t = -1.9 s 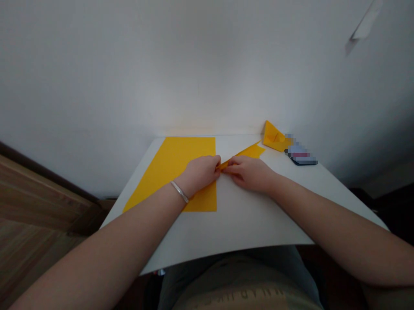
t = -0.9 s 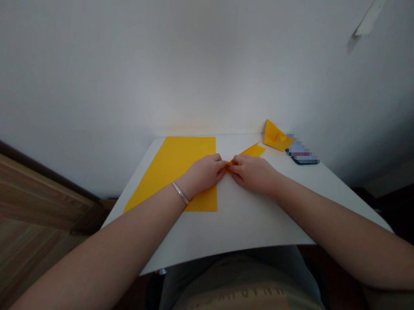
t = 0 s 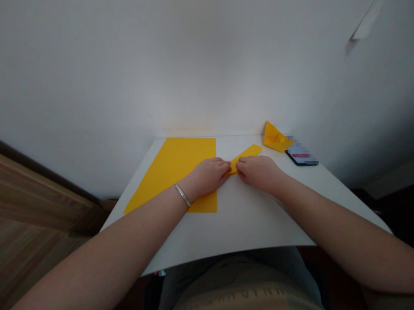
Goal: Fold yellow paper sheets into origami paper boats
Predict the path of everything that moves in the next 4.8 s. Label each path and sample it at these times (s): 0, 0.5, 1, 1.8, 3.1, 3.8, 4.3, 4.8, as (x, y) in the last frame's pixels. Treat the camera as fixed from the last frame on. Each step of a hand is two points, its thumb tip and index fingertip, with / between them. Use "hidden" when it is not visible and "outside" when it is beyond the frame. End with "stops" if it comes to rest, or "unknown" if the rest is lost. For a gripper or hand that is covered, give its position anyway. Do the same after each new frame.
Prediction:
partly folded yellow paper: (242, 158) (237, 160) (234, 156) (232, 150) (217, 154) (219, 164) stops
left hand: (231, 175)/(232, 172) (231, 180)/(230, 171) (230, 175)/(221, 173) (222, 164)/(222, 163) (231, 175)/(239, 167) (224, 174)/(231, 166) (225, 174)/(228, 169) (227, 178)/(232, 174)
right hand: (242, 170)/(240, 172) (244, 170)/(242, 171) (238, 167)/(239, 167) (237, 164)/(238, 163) (235, 162)/(229, 160) (238, 178)/(235, 169) (240, 176)/(233, 171) (238, 175)/(237, 175)

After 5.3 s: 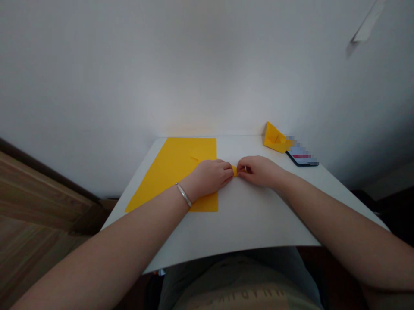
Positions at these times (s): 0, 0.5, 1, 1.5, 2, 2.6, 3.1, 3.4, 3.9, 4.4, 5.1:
left hand: (232, 178)/(229, 178) (231, 178)/(230, 178) (232, 178)/(235, 178) (229, 179)/(237, 180) (231, 180)/(238, 180) (231, 180)/(235, 181) (231, 180)/(235, 181) (231, 180)/(235, 182) (231, 179)/(232, 181) (230, 177)/(233, 177) (227, 177)/(234, 165)
right hand: (241, 173)/(238, 175) (239, 173)/(238, 174) (240, 173)/(240, 174) (243, 171)/(240, 172) (242, 177)/(243, 176) (241, 176)/(245, 174) (239, 176)/(241, 171) (243, 177)/(248, 171) (247, 177)/(252, 172) (236, 173)/(241, 171) (236, 176)/(238, 174)

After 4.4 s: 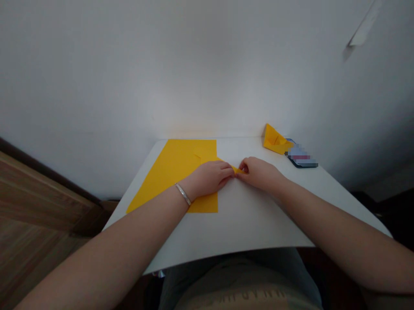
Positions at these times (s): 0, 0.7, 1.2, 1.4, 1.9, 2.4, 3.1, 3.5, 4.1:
partly folded yellow paper: (222, 164) (217, 169) (207, 154) (215, 152) (224, 157) (240, 183) (224, 168) stops
left hand: (231, 178)/(233, 178) (228, 178)/(235, 166) (224, 168)/(236, 156) (219, 159)/(220, 135) (217, 157)/(207, 131) (223, 170)/(240, 165) (212, 164)/(215, 162) (228, 177)/(218, 169) (223, 176)/(220, 175)
right hand: (236, 174)/(241, 172) (236, 177)/(238, 175) (240, 170)/(239, 170) (248, 165)/(246, 164) (255, 161)/(253, 161) (245, 164)/(244, 161) (242, 164)/(237, 165) (237, 176)/(231, 169) (240, 171)/(234, 169)

